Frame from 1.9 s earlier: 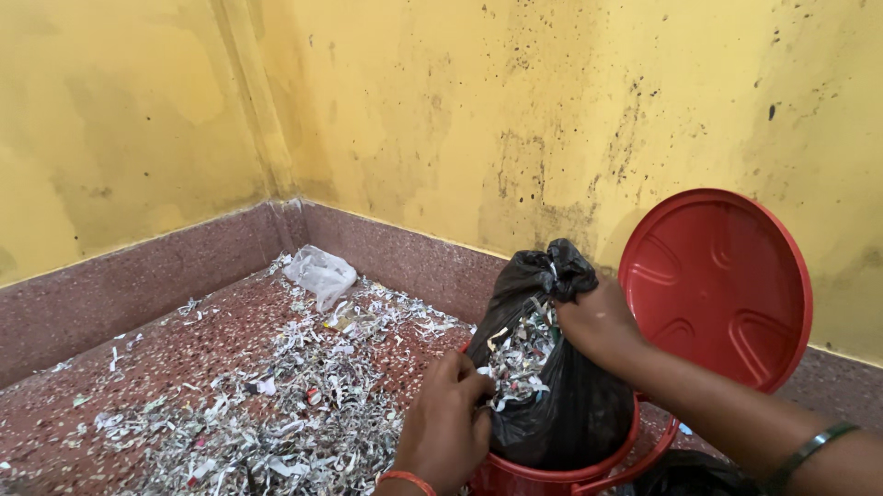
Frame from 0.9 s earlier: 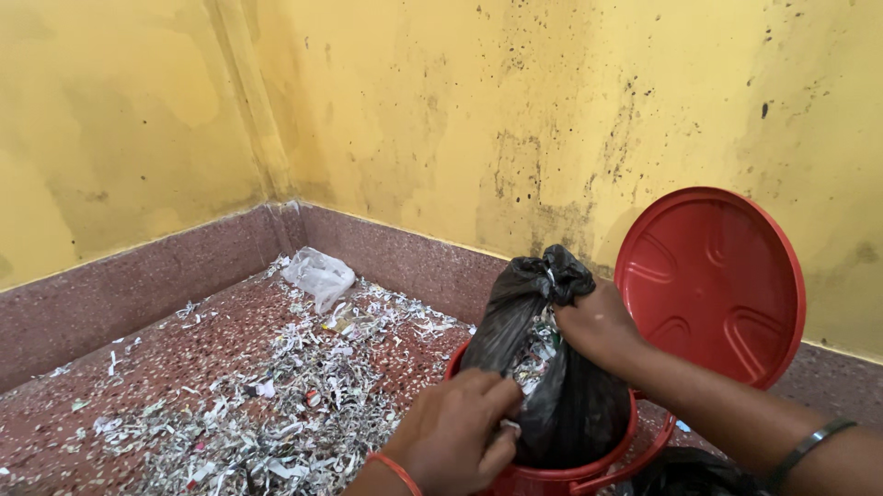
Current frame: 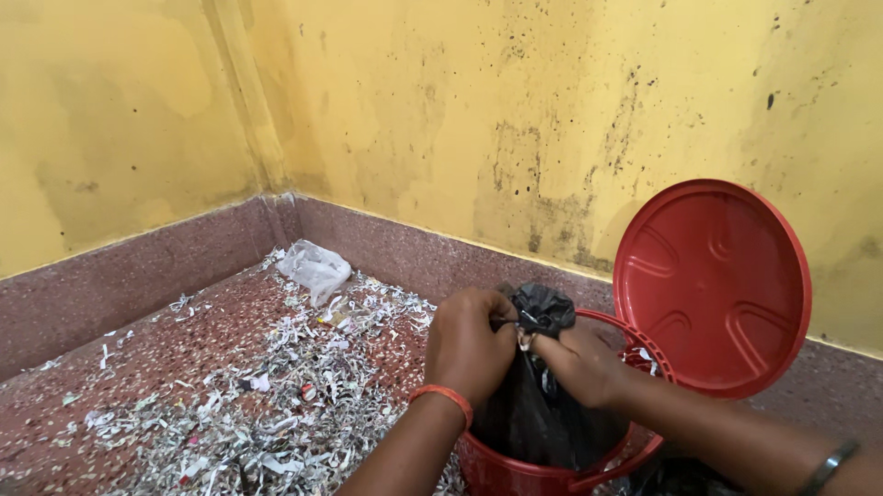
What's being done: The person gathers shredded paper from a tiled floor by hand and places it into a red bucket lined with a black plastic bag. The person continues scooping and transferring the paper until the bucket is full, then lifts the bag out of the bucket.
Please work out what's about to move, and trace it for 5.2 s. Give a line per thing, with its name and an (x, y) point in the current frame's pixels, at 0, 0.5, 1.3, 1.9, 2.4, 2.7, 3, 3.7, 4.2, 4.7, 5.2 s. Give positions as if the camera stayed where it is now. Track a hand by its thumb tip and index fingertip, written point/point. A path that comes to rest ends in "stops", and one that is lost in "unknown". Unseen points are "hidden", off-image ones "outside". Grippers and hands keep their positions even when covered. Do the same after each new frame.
full black plastic bag: (545, 393) (551, 402) (556, 343) (535, 229) (176, 273) outside outside outside stops
left hand: (506, 328)/(507, 319) (517, 328)/(525, 308) (479, 429)/(455, 369) (540, 377)/(508, 393) (265, 345)/(230, 348) outside outside outside outside outside (207, 438)/(234, 385)
right hand: (531, 338)/(518, 335) (521, 355)/(510, 348) (572, 230)/(573, 240) (598, 54)/(578, 79) (107, 241)/(126, 229) outside outside outside outside outside (255, 430)/(263, 414)

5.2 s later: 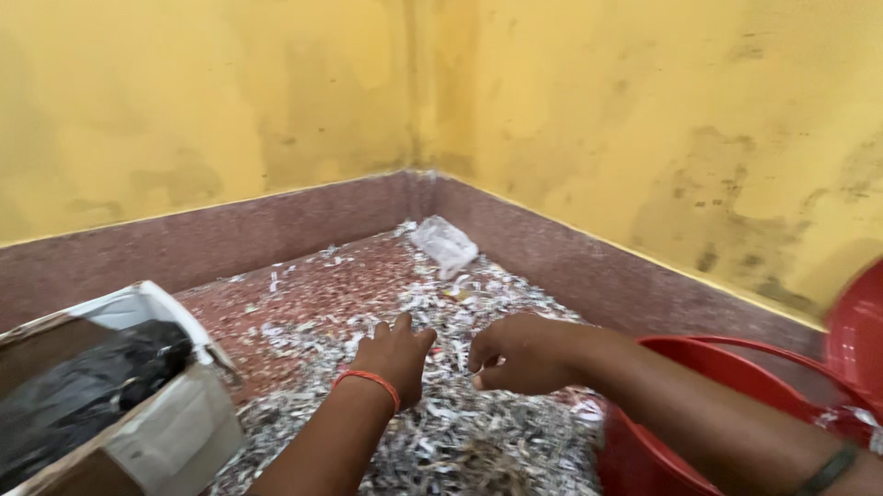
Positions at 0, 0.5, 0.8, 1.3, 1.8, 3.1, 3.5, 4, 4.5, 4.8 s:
empty black plastic bag: outside outside outside outside outside outside (843, 391) (720, 381) (706, 386) (715, 400)
left hand: (409, 380)/(430, 339) outside/(675, 495) outside outside outside (704, 315)/(744, 282) (700, 386)/(700, 376) (645, 423)/(631, 426) (623, 437)/(613, 437) (625, 446)/(616, 445)
right hand: (480, 385)/(476, 372) outside outside outside outside outside/(869, 372) (881, 405)/(862, 377) (778, 443)/(825, 438) (779, 477)/(743, 455) (790, 421)/(786, 421)

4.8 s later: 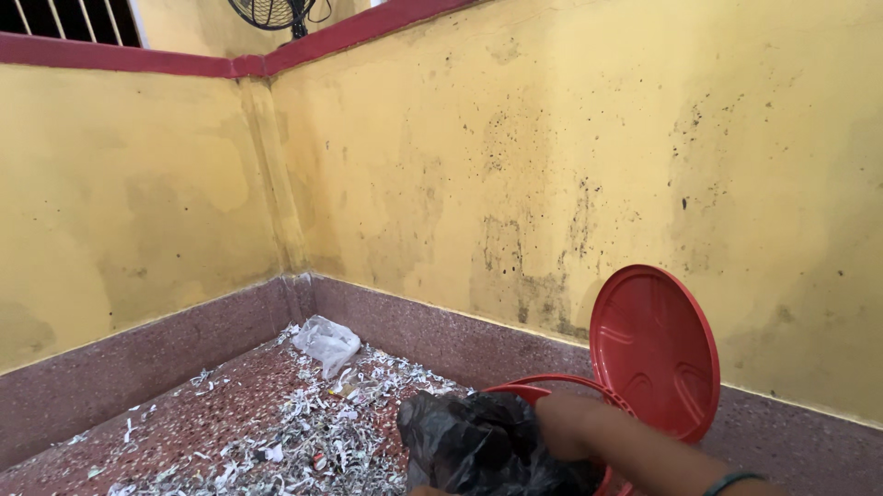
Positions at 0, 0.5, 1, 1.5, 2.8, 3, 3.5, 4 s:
empty black plastic bag: (483, 444) (507, 448) (518, 456) (501, 460) (486, 432) (498, 432) (503, 428) (526, 423)
left hand: outside outside (497, 489)/(501, 478) (453, 488)/(438, 469) (451, 439)/(443, 419) (445, 406)/(442, 403) (459, 451)/(449, 421) (488, 421)/(469, 393)
right hand: (559, 442)/(561, 443) (617, 441)/(617, 414) (582, 412)/(583, 403) outside/(596, 461) (521, 427)/(535, 423) (537, 435)/(535, 431) (544, 371)/(540, 399) (553, 395)/(567, 385)

